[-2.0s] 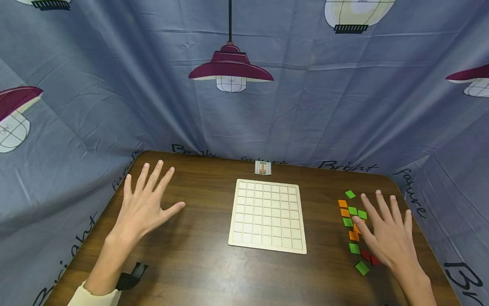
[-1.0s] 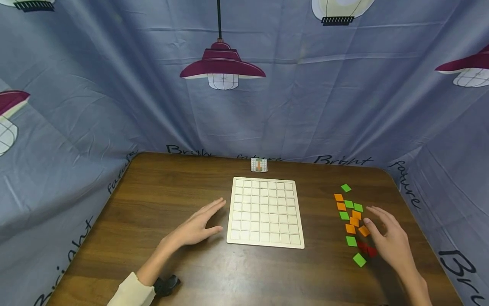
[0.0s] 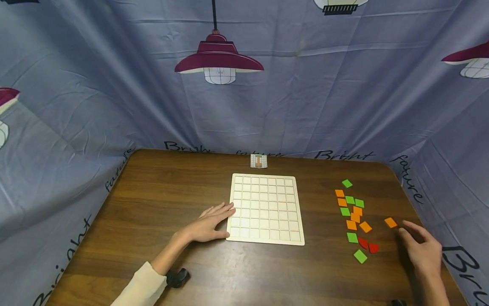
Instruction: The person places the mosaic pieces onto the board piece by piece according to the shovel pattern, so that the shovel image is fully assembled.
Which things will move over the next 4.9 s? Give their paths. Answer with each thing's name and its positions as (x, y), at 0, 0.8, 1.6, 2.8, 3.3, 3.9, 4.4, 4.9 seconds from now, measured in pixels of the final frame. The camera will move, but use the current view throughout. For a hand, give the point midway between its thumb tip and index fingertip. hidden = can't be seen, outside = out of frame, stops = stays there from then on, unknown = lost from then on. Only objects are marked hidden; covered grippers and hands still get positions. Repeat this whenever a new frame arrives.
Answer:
green square mosaic tile: (359, 203) (359, 203) (359, 203) (339, 188) (295, 185) (274, 181) stops
right hand: (408, 225) (387, 223) (367, 203) (346, 190) (303, 185) (281, 180) stops

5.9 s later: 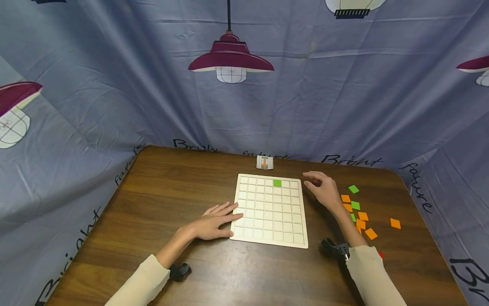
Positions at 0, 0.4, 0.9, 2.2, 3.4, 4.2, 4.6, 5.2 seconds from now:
green square mosaic tile: (354, 189) (354, 189) (354, 189) (340, 182) (273, 181) (269, 182) stops
right hand: (310, 178) (343, 181) (367, 187) (346, 183) (278, 181) (273, 182) (273, 183) (277, 179)

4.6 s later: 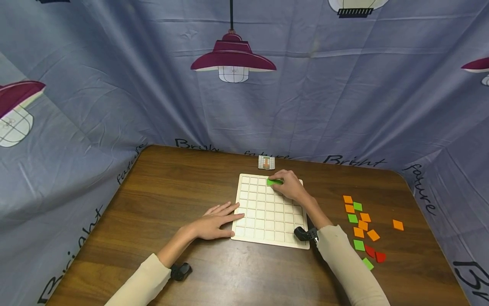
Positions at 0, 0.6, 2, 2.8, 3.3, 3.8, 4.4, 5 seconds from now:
green square mosaic tile: (358, 207) (358, 207) hidden (357, 205) (357, 205) (358, 203) (344, 192) (313, 180)
right hand: (274, 183) (279, 179) (354, 192) (363, 205) (364, 205) (363, 204) (350, 192) (318, 181)

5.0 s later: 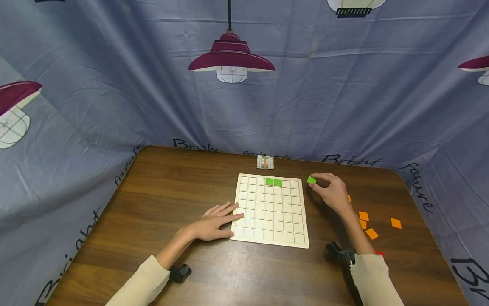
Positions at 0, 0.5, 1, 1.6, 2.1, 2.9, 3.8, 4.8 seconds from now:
green square mosaic tile: (312, 180) (282, 176) (264, 178) (261, 181) stops
right hand: (317, 181) (286, 176) (267, 178) (264, 181) (264, 182) (264, 180) (312, 179) (371, 202)

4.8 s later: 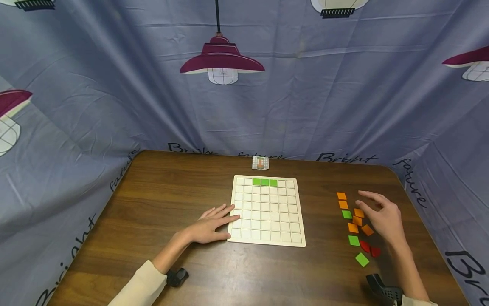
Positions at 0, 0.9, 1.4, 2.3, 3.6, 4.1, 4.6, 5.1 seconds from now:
orange square mosaic tile: (342, 196) (342, 196) (341, 196) (342, 192) (313, 183) (282, 182) (268, 189) (265, 190)
right hand: (364, 198) (350, 195) (349, 196) (348, 193) (320, 184) (288, 183) (273, 189) (270, 190)

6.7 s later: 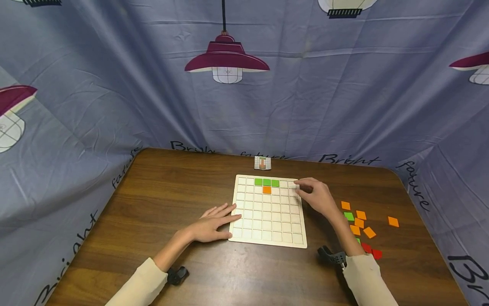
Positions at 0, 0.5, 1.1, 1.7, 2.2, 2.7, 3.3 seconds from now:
orange square mosaic tile: (345, 206) (345, 206) (345, 205) (345, 204) (336, 199) (308, 191) (275, 195)
right hand: (301, 187) (342, 194) (352, 206) (351, 206) (342, 200) (313, 192) (279, 195)

